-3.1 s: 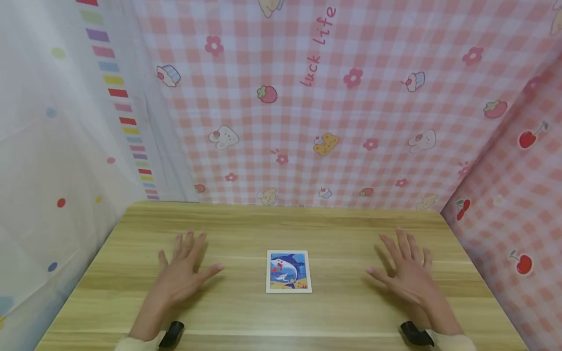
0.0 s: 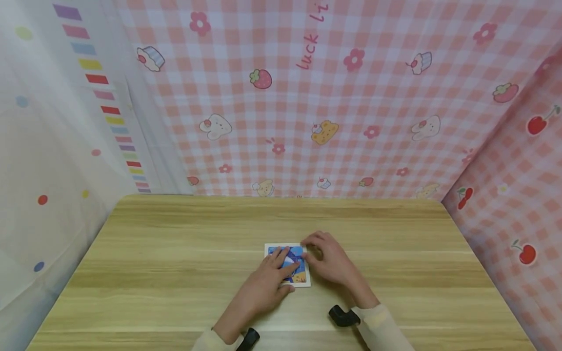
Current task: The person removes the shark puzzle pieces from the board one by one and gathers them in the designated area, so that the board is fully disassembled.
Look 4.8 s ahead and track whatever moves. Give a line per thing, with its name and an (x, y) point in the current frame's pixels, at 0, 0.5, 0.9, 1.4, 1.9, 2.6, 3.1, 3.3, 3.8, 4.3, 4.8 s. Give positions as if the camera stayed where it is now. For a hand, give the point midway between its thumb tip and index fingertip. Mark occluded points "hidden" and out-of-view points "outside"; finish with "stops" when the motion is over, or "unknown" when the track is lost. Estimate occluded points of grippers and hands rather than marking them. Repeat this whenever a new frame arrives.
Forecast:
light blue corner puzzle piece: (298, 252) (297, 252) (297, 252) (297, 251) (299, 250) (327, 238) (350, 234) (357, 235) (375, 238) (379, 239) (379, 241)
right hand: (299, 246) (300, 250) (299, 248) (298, 246) (300, 245) (326, 230) (349, 227) (355, 227) (372, 229) (377, 233) (373, 228)

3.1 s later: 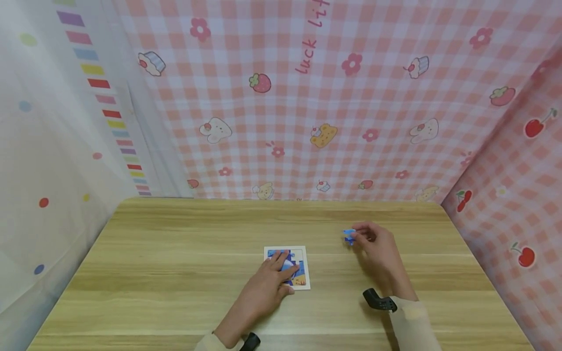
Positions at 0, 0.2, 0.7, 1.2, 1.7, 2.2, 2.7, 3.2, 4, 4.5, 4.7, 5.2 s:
light blue corner puzzle piece: (350, 236) (356, 237) (374, 240) (379, 242) stops
right hand: (348, 229) (354, 229) (372, 232) (376, 235) (372, 230) (355, 231) (332, 235) (311, 242) (290, 252) (290, 253) (290, 253) (289, 248)

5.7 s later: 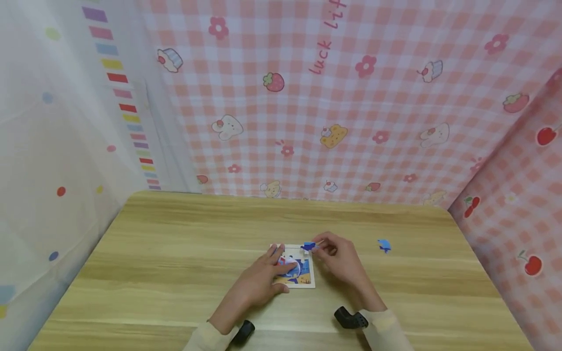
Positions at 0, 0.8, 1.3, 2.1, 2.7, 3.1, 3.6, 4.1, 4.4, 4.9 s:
dark blue shark-fin puzzle piece: (308, 247) (344, 240) (358, 238) (367, 239) stops
right hand: (311, 243) (344, 237) (358, 235) (367, 236) (366, 237) (364, 236) (344, 239) (329, 242) (321, 245) (304, 250)

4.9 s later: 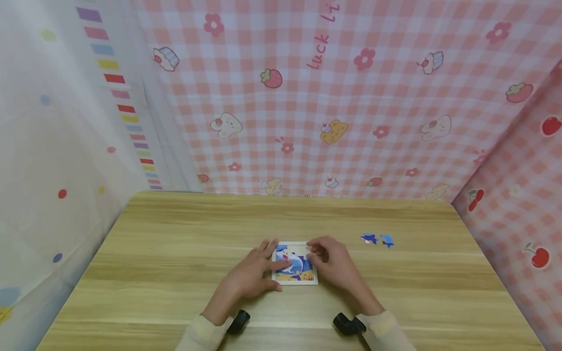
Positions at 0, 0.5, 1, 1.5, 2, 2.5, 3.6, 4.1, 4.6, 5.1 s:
blue and white shark-snout puzzle piece: (282, 251) (282, 251) (282, 251) (282, 251) (282, 249) (282, 249) (285, 249) (308, 244) (327, 237) (345, 232)
right hand: (306, 247) (292, 248) (284, 251) (284, 251) (284, 249) (283, 245) (286, 241) (308, 236) (325, 233) (342, 228)

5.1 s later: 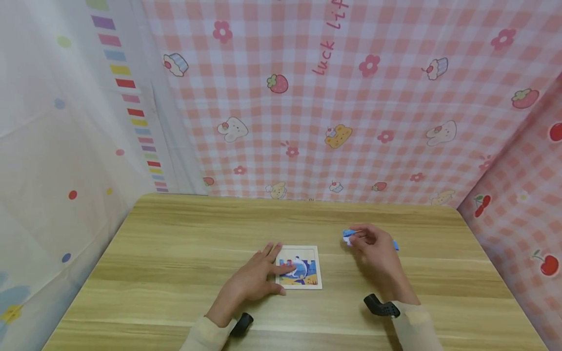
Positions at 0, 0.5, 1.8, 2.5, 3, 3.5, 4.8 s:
blue and white shark-snout puzzle piece: (350, 236) (360, 239) stops
blue shark-body puzzle piece: (310, 266) (310, 266) (310, 266) (310, 266) (310, 266) (308, 265) (323, 251)
right hand: (346, 232) (358, 233) (362, 230) (330, 240) (312, 251) (308, 260) (325, 247)

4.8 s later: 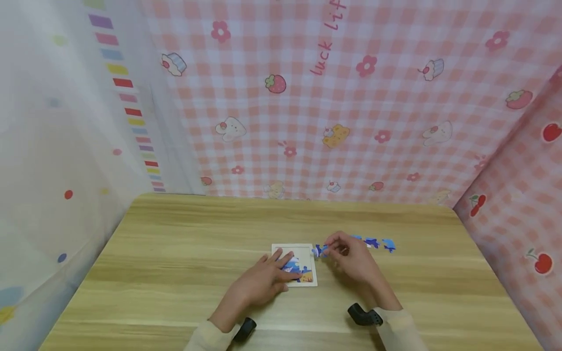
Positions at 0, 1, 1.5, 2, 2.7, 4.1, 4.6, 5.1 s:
blue shark-body puzzle piece: (321, 251) (370, 251) (391, 255) (392, 259) stops
right hand: (322, 246) (370, 245) (389, 248) (391, 251) (391, 251) (333, 252) (308, 253) (295, 256)

